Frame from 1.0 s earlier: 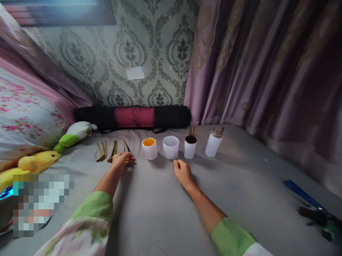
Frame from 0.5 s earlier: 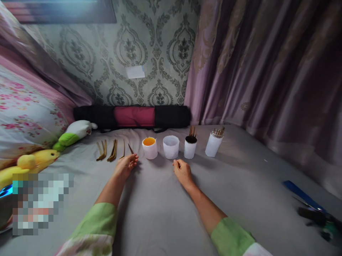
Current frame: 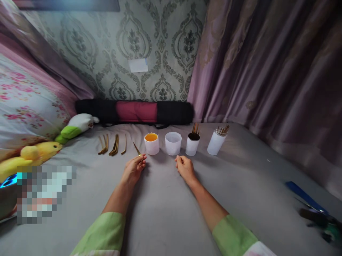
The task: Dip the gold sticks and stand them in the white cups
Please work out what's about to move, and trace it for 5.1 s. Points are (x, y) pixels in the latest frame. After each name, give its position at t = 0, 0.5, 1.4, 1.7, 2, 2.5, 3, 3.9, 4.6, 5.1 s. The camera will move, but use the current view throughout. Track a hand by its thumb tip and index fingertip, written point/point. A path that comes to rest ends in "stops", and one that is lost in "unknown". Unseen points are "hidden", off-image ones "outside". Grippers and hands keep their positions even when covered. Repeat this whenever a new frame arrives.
gold stick with bent tip: (137, 150) (139, 153) (160, 151) (165, 155) (169, 156) (171, 159) (171, 158) (169, 156) (171, 156) (172, 156)
left hand: (144, 157)/(145, 155) (147, 161)/(148, 158) (163, 171)/(167, 167) (165, 175)/(171, 169) (167, 177)/(173, 171) (167, 179)/(174, 174) (166, 176)/(173, 175) (167, 177)/(171, 176) (165, 175)/(168, 174) (163, 175)/(166, 171)
right hand: (178, 157)/(175, 162) (178, 156)/(175, 161) (177, 156)/(174, 161) (177, 155)/(174, 160) (175, 155)/(171, 160) (175, 155)/(169, 158) (174, 155)/(169, 158) (175, 154)/(166, 159) (170, 159)/(166, 160) (171, 158)/(168, 160)

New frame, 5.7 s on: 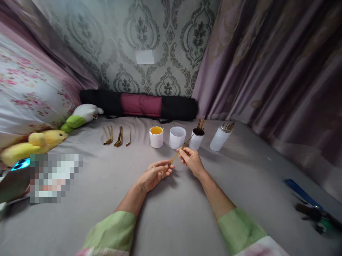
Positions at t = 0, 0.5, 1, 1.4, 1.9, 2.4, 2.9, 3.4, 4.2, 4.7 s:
gold stick with bent tip: (180, 150) (183, 154) (186, 157) (186, 158) (186, 158) (189, 156) (206, 142) (218, 127) (210, 122) (202, 124)
left hand: (169, 168)/(171, 162) (169, 170)/(172, 166) (170, 173)/(173, 168) (171, 174)/(174, 169) (171, 172)/(173, 168) (168, 169)/(172, 166) (167, 166)/(169, 164) stops
right hand: (181, 150)/(177, 151) (188, 148)/(184, 150) (200, 140)/(196, 144) (203, 140)/(199, 143) (203, 140)/(200, 144) (208, 138)/(206, 142) (230, 126)/(226, 129) (243, 111)/(240, 116) (221, 106)/(219, 110) (207, 111)/(205, 114)

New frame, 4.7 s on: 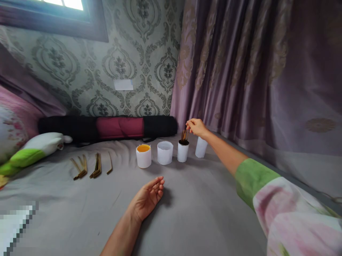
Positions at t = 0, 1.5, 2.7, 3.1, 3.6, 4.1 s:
right hand: (187, 122)/(186, 125) (182, 129)/(180, 132) (183, 130)/(182, 129) (183, 130)/(183, 129) (187, 126)/(185, 127) (194, 129)/(191, 132)

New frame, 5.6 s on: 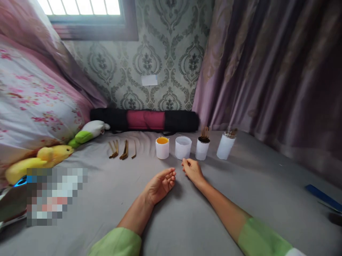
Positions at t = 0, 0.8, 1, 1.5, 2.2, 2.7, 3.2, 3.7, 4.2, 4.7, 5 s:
gold stick with bent tip: (135, 149) (135, 149) (135, 149) (135, 149) (135, 149) (135, 149) (136, 148) (136, 149) (137, 149) (141, 149) (143, 149)
left hand: (172, 171)/(174, 170) (170, 167)/(170, 167) (163, 162)/(163, 162) (145, 156)/(144, 155) (137, 155)/(137, 155) (135, 154)/(135, 155) (135, 156)/(135, 157) (135, 157)/(135, 157) (136, 157)/(136, 156) (143, 154)/(142, 154) (145, 154)/(145, 152)

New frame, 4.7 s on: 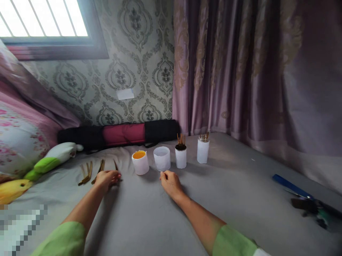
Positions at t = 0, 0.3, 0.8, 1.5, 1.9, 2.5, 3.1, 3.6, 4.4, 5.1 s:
gold stick with bent tip: (116, 168) (119, 167) (120, 169) (122, 172) (120, 168) (128, 160) (145, 158) (152, 159) (160, 170) (163, 168)
left hand: (119, 172)/(118, 173) (121, 172)/(120, 171) (126, 176)/(126, 171) (131, 178)/(132, 175) (132, 178)/(133, 174) (136, 182)/(139, 176) (140, 185)/(145, 178) (140, 186)/(146, 178) (143, 189)/(149, 181) (142, 189)/(149, 183)
right hand: (162, 172)/(160, 179) (162, 172)/(160, 179) (162, 172)/(160, 179) (162, 172)/(160, 179) (162, 172)/(160, 179) (161, 172)/(159, 178) (159, 173)/(156, 176) (158, 173)/(155, 176) stops

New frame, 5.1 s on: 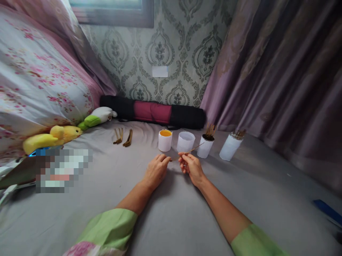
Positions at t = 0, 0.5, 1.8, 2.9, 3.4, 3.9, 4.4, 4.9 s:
gold stick with bent tip: (189, 151) (187, 154) (189, 153) (190, 156) (190, 157) (189, 158) (191, 158) (191, 160)
left hand: (167, 164)/(173, 161) (167, 162)/(172, 160) (171, 158)/(174, 161) (175, 169)/(178, 167) stops
right hand: (183, 155)/(180, 154) (183, 153)/(180, 156) (186, 154)/(182, 155) (187, 155)/(184, 158) (193, 152)/(190, 154) (203, 146)/(200, 147) (208, 144)/(204, 148) (210, 146)/(207, 149)

